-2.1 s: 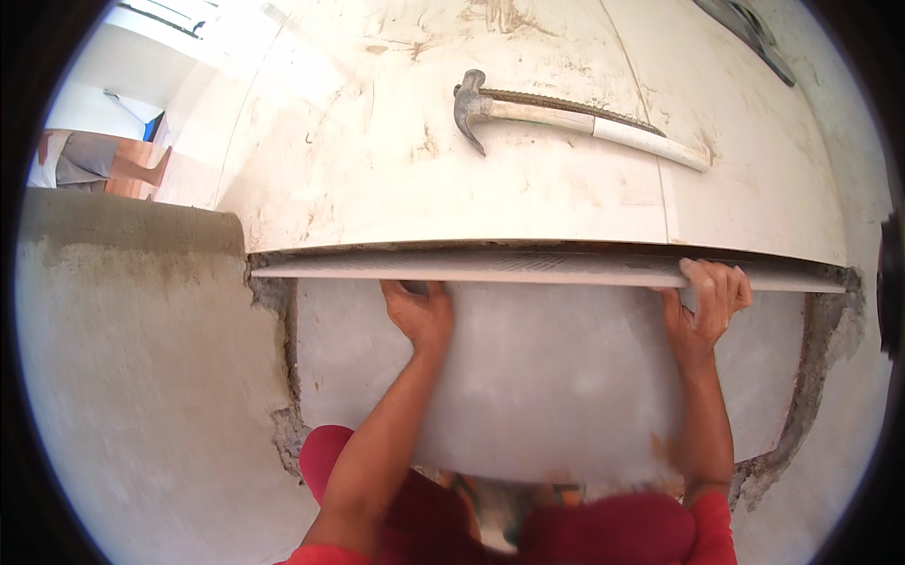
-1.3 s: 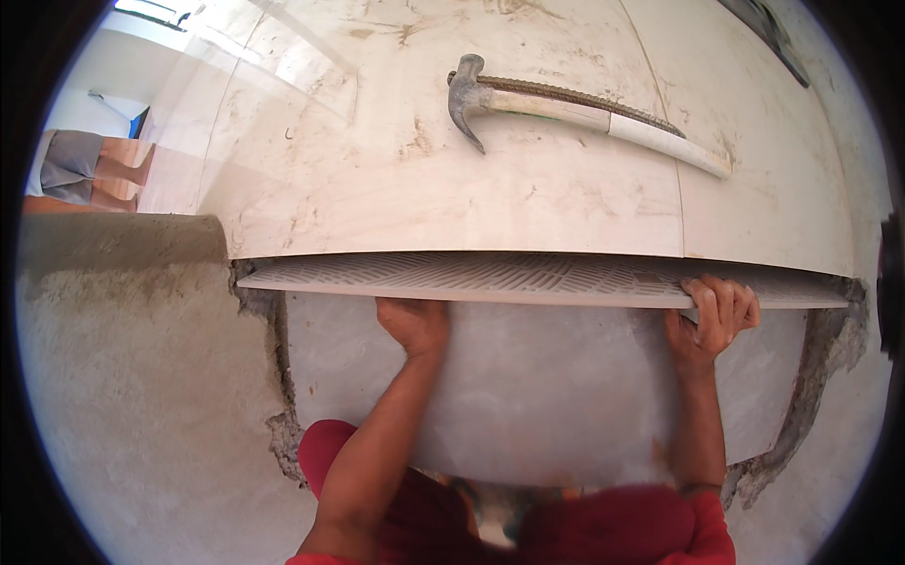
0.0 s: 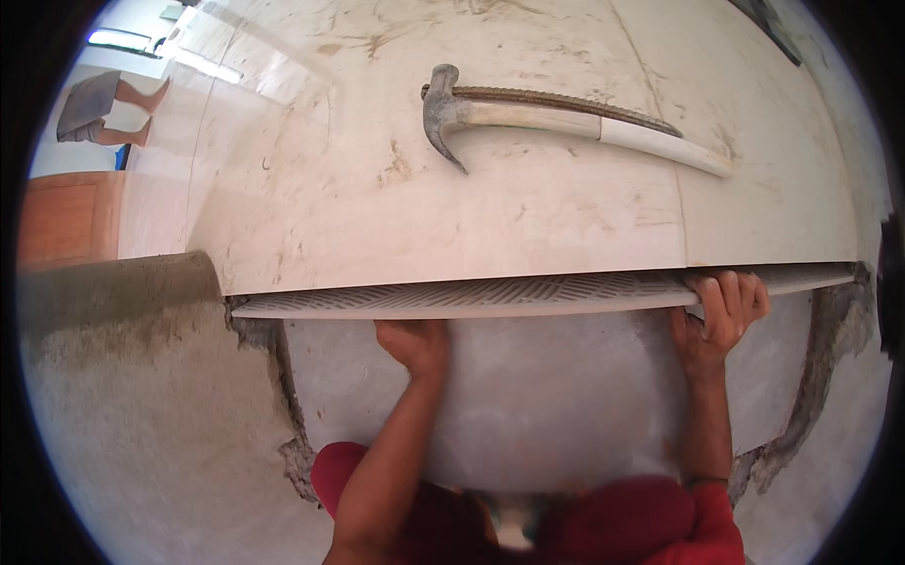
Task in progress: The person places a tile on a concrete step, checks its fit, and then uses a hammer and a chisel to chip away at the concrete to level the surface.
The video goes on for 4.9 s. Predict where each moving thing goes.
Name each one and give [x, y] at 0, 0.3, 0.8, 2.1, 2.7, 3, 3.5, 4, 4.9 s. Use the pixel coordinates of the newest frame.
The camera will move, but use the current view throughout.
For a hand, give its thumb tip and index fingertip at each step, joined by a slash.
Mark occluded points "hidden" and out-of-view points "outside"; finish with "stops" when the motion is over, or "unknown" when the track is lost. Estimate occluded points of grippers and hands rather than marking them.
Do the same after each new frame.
long gray tile: [549, 297] [556, 296] [603, 278] [509, 296] hidden hidden hidden [877, 333] [799, 265]
left hand: [426, 286]/[403, 285] [423, 284]/[400, 283] [419, 274]/[375, 270] [406, 281]/[387, 264] [850, 443]/[853, 313] unknown
right hand: [680, 294]/[692, 285] [657, 292]/[657, 288] [618, 287]/[641, 300] [684, 393]/[724, 397] unknown

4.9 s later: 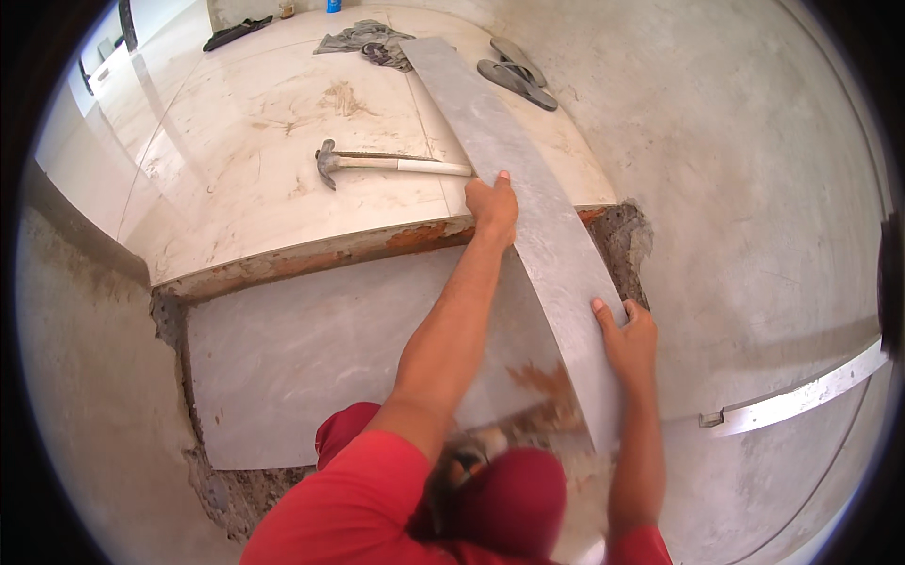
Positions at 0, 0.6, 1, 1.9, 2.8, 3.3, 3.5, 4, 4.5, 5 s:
long gray tile: [537, 205] [527, 193] [533, 181] [529, 145] [536, 138] [550, 152] stops
claw hammer: [392, 164] [392, 164] [392, 164] [392, 164] [392, 164] [392, 164] [380, 161] [402, 178] [581, 297] [555, 341]
metal rod chisel: [382, 154] [382, 154] [382, 154] [382, 154] [382, 154] [382, 154] [372, 153] [394, 177] [488, 251] [458, 266]
left hand: [507, 173]/[493, 181] [492, 153]/[476, 163] [504, 157]/[499, 162] [320, 164]/[313, 160] [319, 167]/[307, 162] [290, 162]/[279, 163] [278, 171]/[277, 176] [347, 190]/[364, 201] [492, 266]/[483, 262] [482, 255]/[462, 271]
right hand: [599, 303]/[619, 317] [626, 426]/[627, 413] [633, 367]/[621, 356] [587, 231]/[576, 224] [604, 211]/[588, 212] [412, 155]/[422, 144] [383, 163]/[394, 144] [413, 205]/[422, 215] [566, 316]/[546, 312] [543, 361]/[532, 356]

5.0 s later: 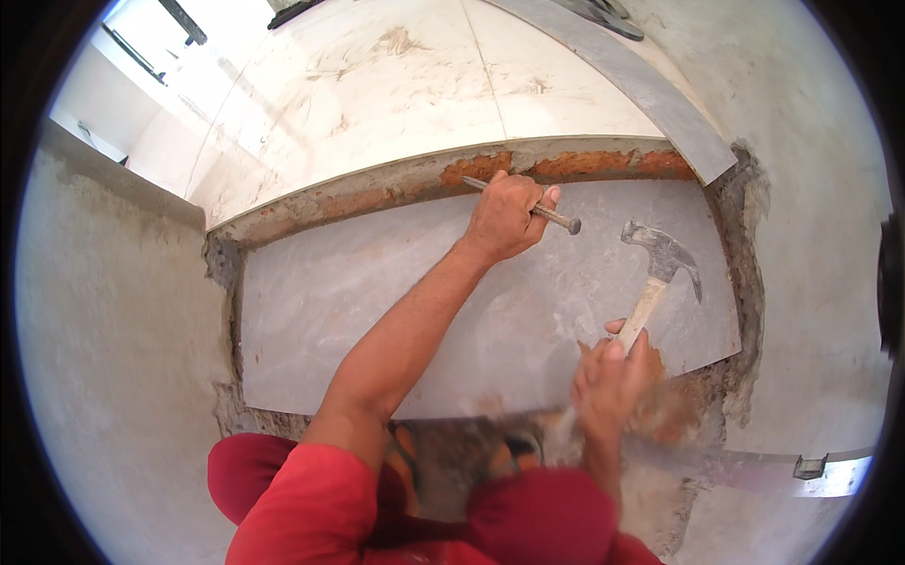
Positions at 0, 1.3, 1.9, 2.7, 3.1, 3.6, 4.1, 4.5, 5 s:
claw hammer: [639, 314] [649, 327] [635, 318] [589, 286] [612, 296] [584, 284] [645, 315] [590, 294] [626, 303]
metal rod chisel: [523, 203] [509, 195] [509, 200] [514, 190] [505, 194] [507, 193] [506, 193] [504, 194] [494, 201]
left hand: [554, 191]/[531, 212] [535, 176]/[518, 198] [536, 183]/[520, 203] [541, 175]/[526, 196] [533, 178]/[517, 198] [535, 177]/[521, 197] [533, 176]/[519, 197] [532, 178]/[518, 199] [523, 184]/[508, 203]
right hand: [619, 338]/[607, 331] [616, 320]/[603, 318] [613, 314]/[607, 320] [586, 298]/[579, 310] [591, 302]/[585, 311] [559, 292]/[558, 301] [616, 299]/[606, 307] [598, 288]/[587, 300] [603, 295]/[595, 307]

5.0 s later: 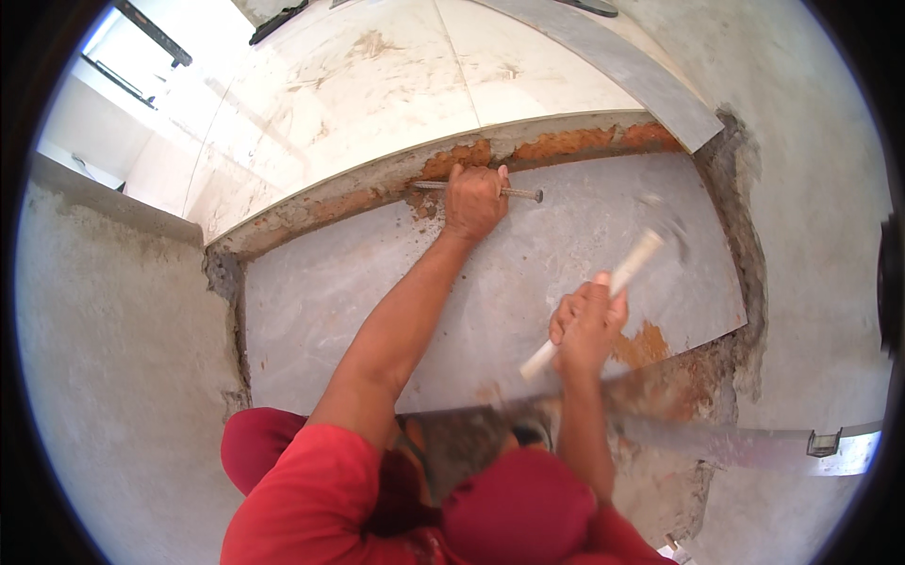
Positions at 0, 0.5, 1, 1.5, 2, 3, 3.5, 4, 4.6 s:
claw hammer: [618, 280] [620, 306] [552, 319] [590, 344] [567, 307] [551, 265] [596, 293] [587, 271] [600, 261]
metal rod chisel: [478, 189] [473, 202] [470, 197] [467, 203] [463, 196] [466, 177] [462, 182] [457, 180] [459, 173]
left hand: [506, 169]/[493, 190] [503, 186]/[488, 205] [496, 174]/[484, 196] [493, 182]/[481, 202] [486, 172]/[476, 194] [490, 152]/[481, 177] [484, 157]/[476, 182] [478, 152]/[471, 176] [478, 148]/[472, 173]
right hand: [594, 272]/[587, 286] [601, 302]/[588, 320] [539, 326]/[530, 330] [530, 340]/[526, 353] [537, 308]/[527, 313] [543, 281]/[539, 291] [555, 288]/[542, 297] [551, 268]/[543, 285] [556, 255]/[549, 269]

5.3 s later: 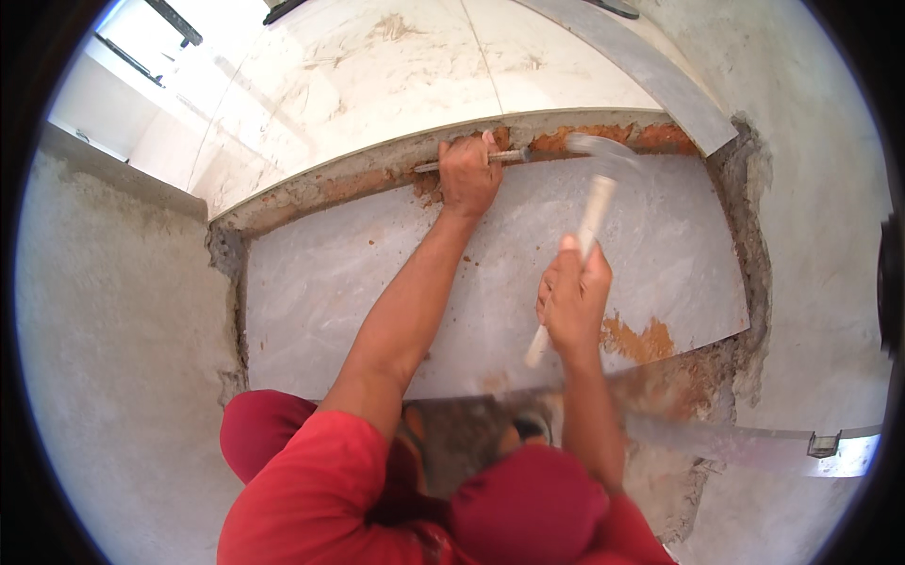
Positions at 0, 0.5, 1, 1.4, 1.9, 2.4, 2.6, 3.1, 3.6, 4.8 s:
claw hammer: [585, 240] [572, 242] [591, 270] [615, 288] [606, 304] [542, 285] [534, 267] [576, 264] [587, 273] [581, 260]
metal rod chisel: [472, 161] [473, 169] [460, 183] [466, 182] [463, 156] [451, 174] [449, 171] [451, 158] [464, 169] [463, 178]
left hand: [495, 134]/[487, 158] [496, 144]/[488, 169] [487, 160]/[479, 183] [488, 152]/[481, 180] [473, 126]/[477, 153] [466, 139]/[467, 165] [465, 139]/[468, 165] [464, 129]/[466, 157] [491, 145]/[478, 169] [489, 157]/[477, 179]
right hand: [567, 241]/[558, 260] [553, 244]/[551, 264] [571, 280]/[565, 300] [586, 294]/[576, 303] [558, 303]/[548, 304] [518, 300]/[517, 300] [512, 285]/[514, 281] [544, 276]/[535, 289] [560, 279]/[546, 295] [559, 269]/[556, 294]

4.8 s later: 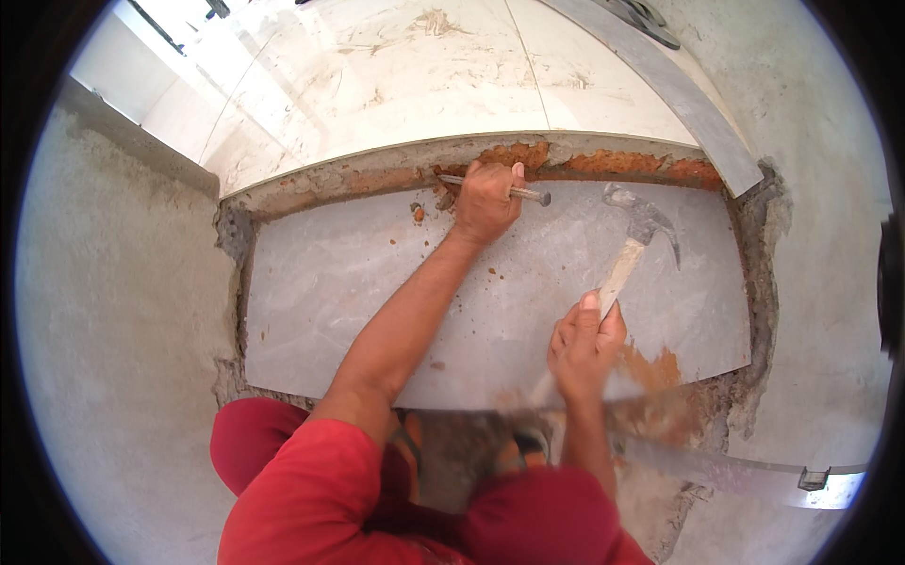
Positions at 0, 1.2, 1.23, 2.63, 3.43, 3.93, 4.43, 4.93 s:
claw hammer: [611, 287] [614, 258] [624, 263] [609, 243] [608, 276] [684, 320] [752, 370] [735, 366]
metal rod chisel: [495, 188] [484, 172] [486, 169] [495, 170] [486, 205] [598, 296] [663, 374] [648, 379]
left hand: [524, 169]/[509, 190] [502, 143]/[496, 170] [504, 143]/[498, 170] [516, 144]/[511, 170] [512, 185]/[500, 209] [607, 311]/[612, 300] [448, 186]/[415, 183] [458, 201]/[435, 186]
right hand: [590, 293]/[582, 317] [590, 260]/[572, 282] [584, 261]/[568, 280] [587, 247]/[577, 268] [591, 281]/[586, 305] [628, 301]/[645, 308] [692, 351]/[703, 367] [680, 348]/[689, 363]

